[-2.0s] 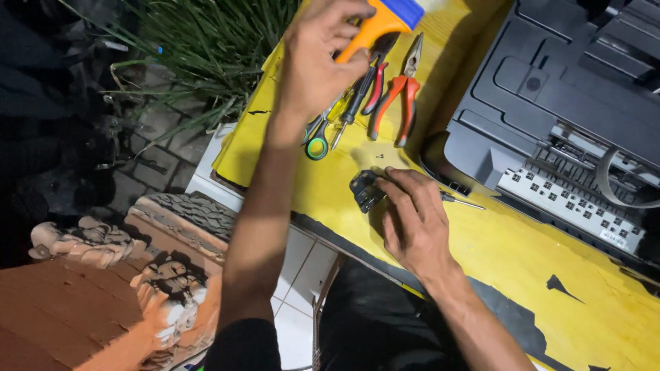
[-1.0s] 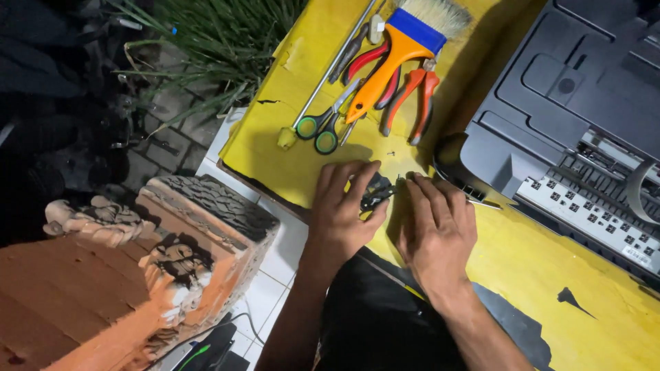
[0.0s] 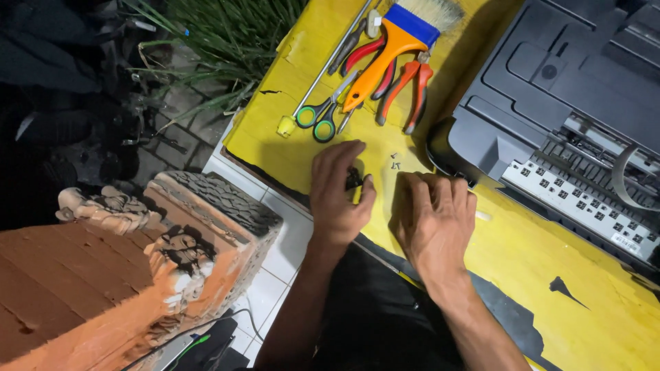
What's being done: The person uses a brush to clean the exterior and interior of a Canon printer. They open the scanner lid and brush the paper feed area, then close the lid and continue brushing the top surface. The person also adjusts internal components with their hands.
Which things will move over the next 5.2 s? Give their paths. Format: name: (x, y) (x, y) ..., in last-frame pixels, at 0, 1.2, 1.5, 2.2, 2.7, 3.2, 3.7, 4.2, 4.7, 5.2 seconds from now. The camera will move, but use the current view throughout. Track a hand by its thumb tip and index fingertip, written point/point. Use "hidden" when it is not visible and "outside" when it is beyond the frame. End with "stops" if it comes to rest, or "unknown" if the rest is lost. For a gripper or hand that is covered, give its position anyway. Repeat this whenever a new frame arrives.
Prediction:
small black plastic bracket: (353, 179) (355, 169) (366, 173) stops
left hand: (368, 174)/(362, 145) (474, 211)/(470, 201) (650, 171)/outside outside unknown
right hand: (412, 200)/(411, 180) (491, 229)/(494, 206) outside outside outside outside outside outside outside outside

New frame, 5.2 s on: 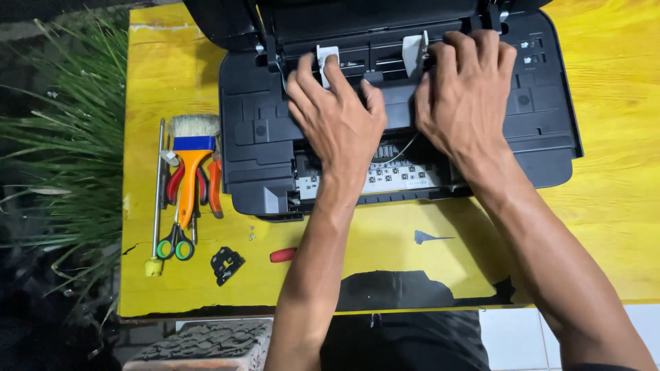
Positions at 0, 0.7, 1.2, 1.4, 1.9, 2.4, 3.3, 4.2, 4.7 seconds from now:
white sliding paper guide: (328, 60) (356, 55) (346, 56) (347, 57) (347, 57) (347, 58) (322, 55) (359, 55) (304, 62)
white sliding paper guide: (415, 53) (387, 52) (396, 52) (394, 52) (395, 57) (392, 56) (420, 52) (383, 54) (433, 45)
left hand: (363, 85)/(331, 62) (364, 90)/(358, 53) (366, 86)/(343, 52) (370, 86)/(346, 57) (353, 65)/(333, 63) (344, 76)/(323, 50) (335, 67)/(310, 57) (355, 70)/(339, 49) (345, 70)/(311, 44)
right hand: (424, 76)/(436, 52) (403, 86)/(386, 52) (404, 84)/(398, 54) (398, 87)/(396, 49) (402, 52)/(429, 36) (404, 43)/(422, 61) (434, 39)/(458, 40) (396, 52)/(419, 52) (439, 46)/(473, 10)

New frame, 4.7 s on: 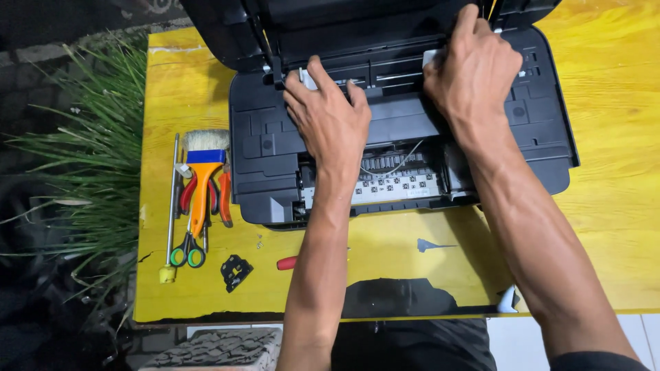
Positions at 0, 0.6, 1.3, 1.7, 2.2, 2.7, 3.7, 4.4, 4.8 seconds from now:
white sliding paper guide: (307, 79) (361, 73) (296, 77) (300, 79) (299, 81) (319, 87) (361, 72) (323, 74) (315, 80)
white sliding paper guide: (431, 60) (385, 68) (444, 59) (449, 63) (445, 62) (432, 68) (386, 69) (420, 63) (406, 67)
left hand: (346, 86)/(314, 63) (359, 91)/(350, 53) (348, 88)/(332, 66) (339, 95)/(328, 67) (339, 99)/(330, 69) (328, 106)/(345, 65) (353, 88)/(352, 61) (342, 91)/(317, 66) (346, 92)/(328, 66)
right hand: (437, 61)/(467, 27) (383, 66)/(411, 46) (453, 56)/(480, 10) (476, 47)/(471, 31) (463, 56)/(458, 39) (452, 59)/(440, 44) (392, 72)/(390, 61) (438, 61)/(446, 30) unknown

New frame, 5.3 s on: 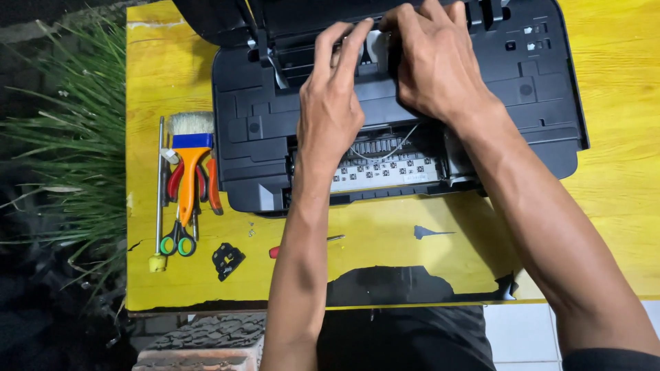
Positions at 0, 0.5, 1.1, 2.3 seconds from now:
white sliding paper guide: (377, 47) (391, 40) stops
left hand: (338, 84)/(368, 26) (355, 72)/(342, 39) (359, 53)/(367, 23) (400, 14)/(398, 31)
right hand: (418, 60)/(393, 26) (452, 31)/(449, 9) (404, 101)/(407, 66) (405, 101)/(409, 67)

